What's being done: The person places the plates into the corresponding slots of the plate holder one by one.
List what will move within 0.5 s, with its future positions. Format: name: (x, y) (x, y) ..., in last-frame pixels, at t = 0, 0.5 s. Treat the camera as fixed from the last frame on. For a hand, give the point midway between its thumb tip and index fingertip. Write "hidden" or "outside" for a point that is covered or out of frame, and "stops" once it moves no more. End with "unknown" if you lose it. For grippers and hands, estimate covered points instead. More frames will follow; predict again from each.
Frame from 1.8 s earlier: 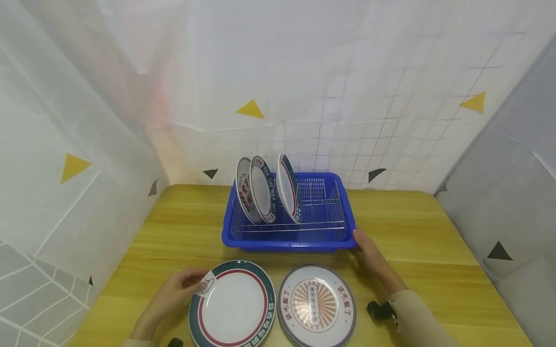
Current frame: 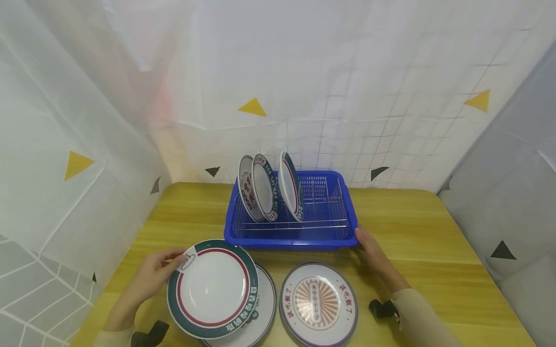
white plate with green and red rim: (212, 289) (196, 287)
left hand: (194, 254) (178, 248)

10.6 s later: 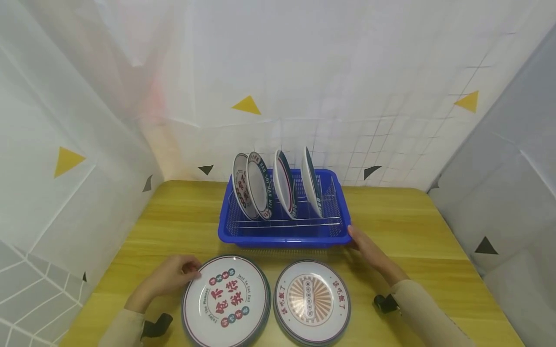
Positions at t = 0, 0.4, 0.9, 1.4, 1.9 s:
white plate with large red characters: (224, 301) (218, 295) (211, 290) (207, 290) (214, 232)
left hand: (207, 272) (204, 260) (196, 256) (190, 252) (185, 204)

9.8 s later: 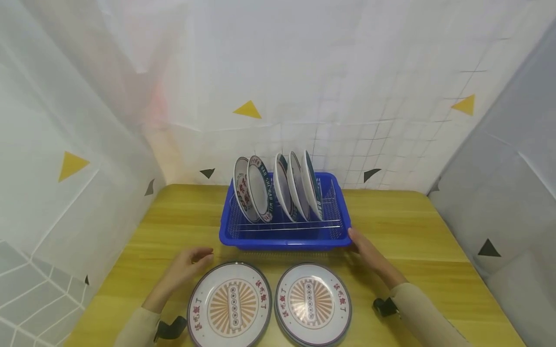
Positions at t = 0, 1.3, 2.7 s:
white plate with orange sunburst: (229, 307) (228, 306) (208, 225)
left hand: (218, 255) (216, 274) (178, 202)

